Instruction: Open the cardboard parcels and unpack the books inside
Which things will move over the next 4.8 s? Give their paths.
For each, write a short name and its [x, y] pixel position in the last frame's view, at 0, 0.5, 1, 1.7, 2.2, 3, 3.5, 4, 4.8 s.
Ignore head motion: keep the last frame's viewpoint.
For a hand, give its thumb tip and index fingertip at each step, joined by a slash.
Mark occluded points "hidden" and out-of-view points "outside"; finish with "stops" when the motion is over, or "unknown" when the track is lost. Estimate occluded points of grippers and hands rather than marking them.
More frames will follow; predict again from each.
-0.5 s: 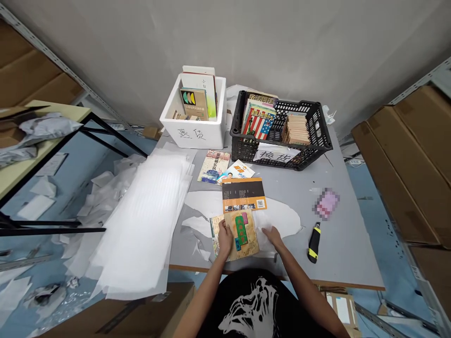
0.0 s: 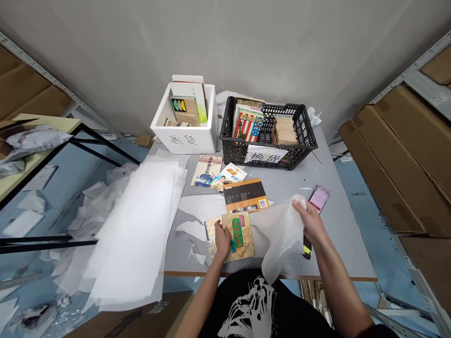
white foam wrapping sheet: [282, 235] [230, 242] [140, 233] [142, 240] [148, 226] stops
orange and black book: [246, 195] [246, 195] [246, 195] [246, 195] [246, 195] [246, 195] [246, 195] [258, 181] [273, 202]
left hand: [225, 227]/[221, 219] [192, 204]/[218, 207] unknown
right hand: [292, 201]/[291, 205] [217, 197]/[220, 202] [133, 222]/[136, 222] [151, 249]/[153, 250] [167, 241]/[165, 240] [243, 214]/[241, 212] [257, 212]/[259, 207] [272, 192]/[268, 187] [294, 175]/[286, 178]

